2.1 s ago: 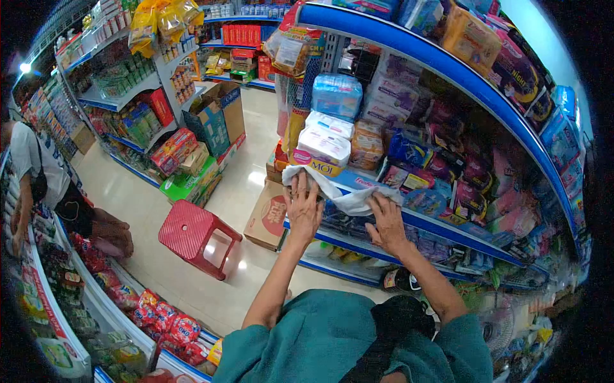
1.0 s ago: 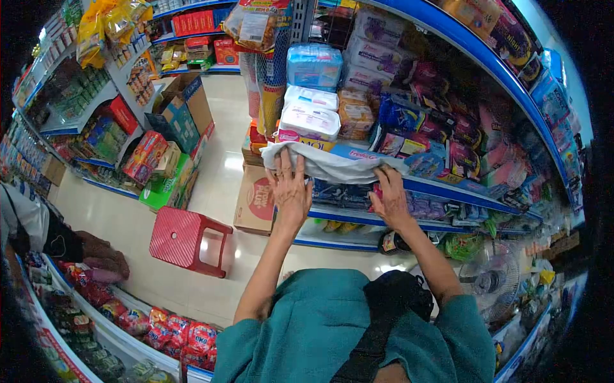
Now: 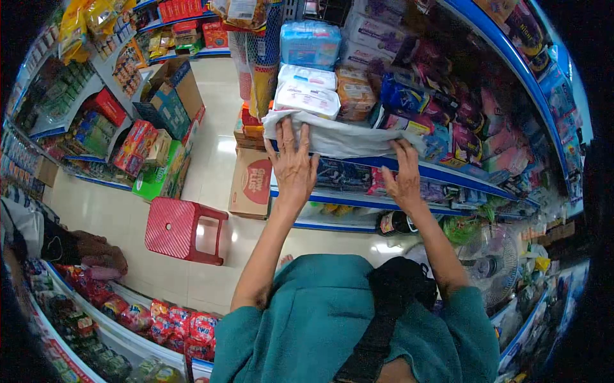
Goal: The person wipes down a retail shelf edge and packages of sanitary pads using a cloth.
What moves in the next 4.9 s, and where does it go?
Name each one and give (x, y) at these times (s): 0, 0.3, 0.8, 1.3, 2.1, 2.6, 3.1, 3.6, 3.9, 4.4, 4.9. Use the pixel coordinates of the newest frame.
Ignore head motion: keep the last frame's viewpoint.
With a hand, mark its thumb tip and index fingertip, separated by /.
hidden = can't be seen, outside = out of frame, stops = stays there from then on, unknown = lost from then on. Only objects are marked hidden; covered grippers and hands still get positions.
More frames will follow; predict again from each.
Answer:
white cleaning cloth: (343, 140) (343, 138) (341, 144) (334, 150) (316, 138) (315, 137) (315, 137) (318, 143) stops
right hand: (386, 169)/(393, 142) (388, 167)/(396, 140) (388, 173)/(393, 148) (453, 138)/(448, 105) (554, 204)/(558, 186) (562, 179)/(562, 154) (395, 175)/(382, 158) (414, 254)/(406, 254) (407, 292)/(398, 292) (407, 294)/(397, 294) (407, 283)/(395, 282)

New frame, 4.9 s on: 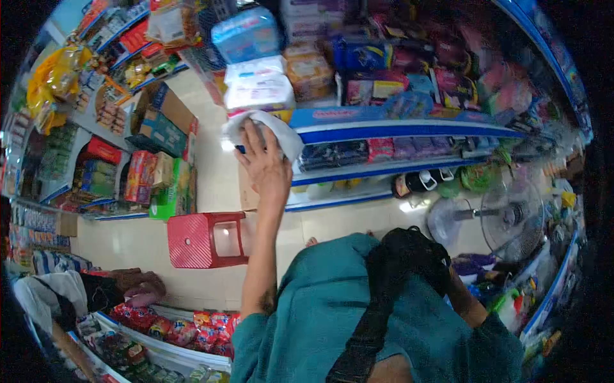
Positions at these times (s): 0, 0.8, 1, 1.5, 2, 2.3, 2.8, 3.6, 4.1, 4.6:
white cleaning cloth: (283, 133) (294, 136) (293, 135) (300, 135) (311, 137) (320, 142) (295, 139) (294, 137) (289, 129) (286, 125)
left hand: (282, 157)/(267, 127) (292, 150)/(264, 123) (294, 149)/(265, 122) (299, 147)/(262, 122) (298, 148)/(266, 120) (297, 148)/(266, 122) (293, 150)/(269, 121) (291, 150)/(268, 120) (297, 147)/(267, 122) (301, 142)/(262, 121)
right hand: (421, 254)/(409, 254) (308, 179)/(301, 156) (303, 174)/(297, 169) (316, 162)/(310, 160) (351, 154)/(343, 151) (374, 175)/(367, 156) (419, 236)/(402, 236) (448, 238)/(425, 237) (419, 199)/(404, 200) (299, 167)/(297, 160)

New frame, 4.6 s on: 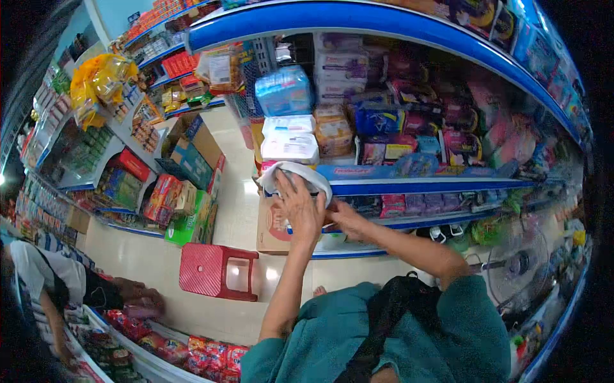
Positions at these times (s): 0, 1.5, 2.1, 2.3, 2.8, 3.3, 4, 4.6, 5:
white cleaning cloth: (310, 177) (372, 183) (416, 182) (431, 184) (451, 183) (474, 184) (492, 181) (487, 189) (484, 182)
left hand: (321, 193)/(290, 171) (354, 218)/(345, 189) (394, 220)/(394, 188) (409, 220)/(411, 190) unknown
right hand: (317, 215)/(316, 209) (406, 210)/(409, 187) (442, 208)/(447, 186) (454, 208)/(459, 187) (476, 205)/(480, 186) (488, 207)/(494, 191) (510, 191)/(514, 181) (506, 190)/(508, 179) (508, 184)/(508, 175)

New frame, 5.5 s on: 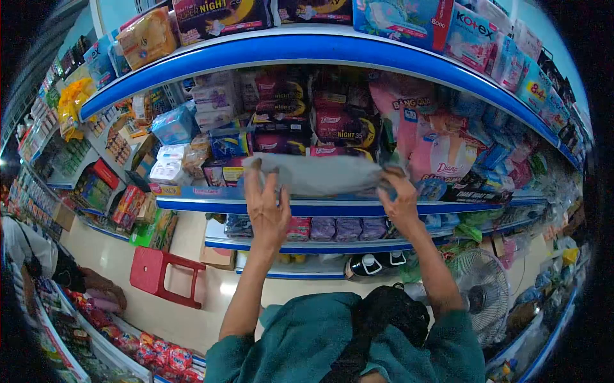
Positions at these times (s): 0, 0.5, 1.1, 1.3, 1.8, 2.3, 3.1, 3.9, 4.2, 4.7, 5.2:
white cleaning cloth: (321, 175) (318, 161) (325, 155) (328, 159) (326, 173) (333, 200) (341, 207) (311, 220) (298, 212) (285, 211) (235, 216)
left hand: (282, 189)/(276, 170) (323, 182)/(318, 160) (333, 175)/(330, 152) (329, 182)/(331, 158) (332, 206)/(334, 183) (339, 233)/(344, 207) (293, 217)/(293, 210) (257, 220)/(258, 220) (245, 211)/(246, 203) (260, 225)/(238, 203) (219, 226)/(199, 202)
right hand: (381, 189)/(380, 172) (346, 194)/(347, 165) (346, 181)/(353, 153) (350, 186)/(352, 163) (358, 203)/(356, 189) (367, 232)/(366, 214) (376, 232)/(375, 217) (366, 235)/(362, 221) (352, 223)/(352, 201) (328, 232)/(324, 206) (280, 235)/(270, 212)

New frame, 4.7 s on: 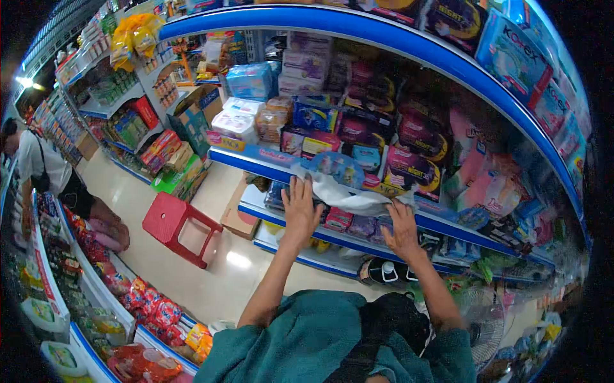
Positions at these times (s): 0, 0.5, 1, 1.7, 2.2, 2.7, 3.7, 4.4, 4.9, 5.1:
white cleaning cloth: (351, 198) (298, 189) (264, 180) (237, 171) (231, 173) (220, 158) (244, 113) (227, 101) (207, 27) (212, 24)
left hand: (320, 205)/(306, 177) (275, 195)/(263, 165) (243, 184)/(231, 158) (220, 175)/(205, 151) (213, 175)/(205, 155) (197, 167)/(192, 156) (240, 123)/(238, 108) (205, 104)/(206, 91) (185, 47)/(175, 22) (185, 41)/(175, 15)
right hand: (384, 230)/(388, 205) (339, 220)/(337, 195) (304, 205)/(302, 181) (272, 196)/(272, 171) (257, 190)/(255, 166) (255, 172)/(261, 152) (248, 125)/(258, 107) (251, 123)/(247, 103) (240, 53)/(236, 16) (252, 56)/(248, 13)

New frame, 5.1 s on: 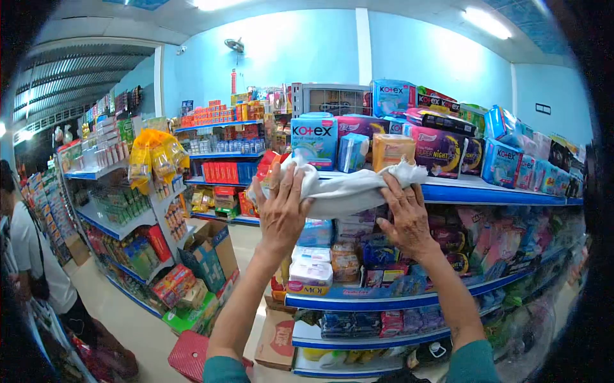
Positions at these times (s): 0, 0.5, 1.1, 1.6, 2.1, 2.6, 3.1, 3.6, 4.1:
white cleaning cloth: (345, 191) (346, 188) (350, 192) (329, 191) (310, 177) (319, 188) (332, 200) (371, 204) (402, 204)
left hand: (306, 199)/(299, 170) (306, 181)/(299, 158) (322, 202)/(334, 187) (304, 188)/(311, 177) (296, 179)/(299, 170) (290, 181)/(298, 170) (294, 203)/(304, 182) (334, 216)/(343, 190) (365, 223)/(379, 200)
right hand: (381, 221)/(385, 188) (376, 228)/(384, 190) (381, 230)/(389, 195) (362, 224)/(355, 187) (329, 200)/(326, 173) (357, 204)/(349, 179) (376, 222)/(372, 196) (409, 218)/(409, 194) (434, 213)/(438, 190)

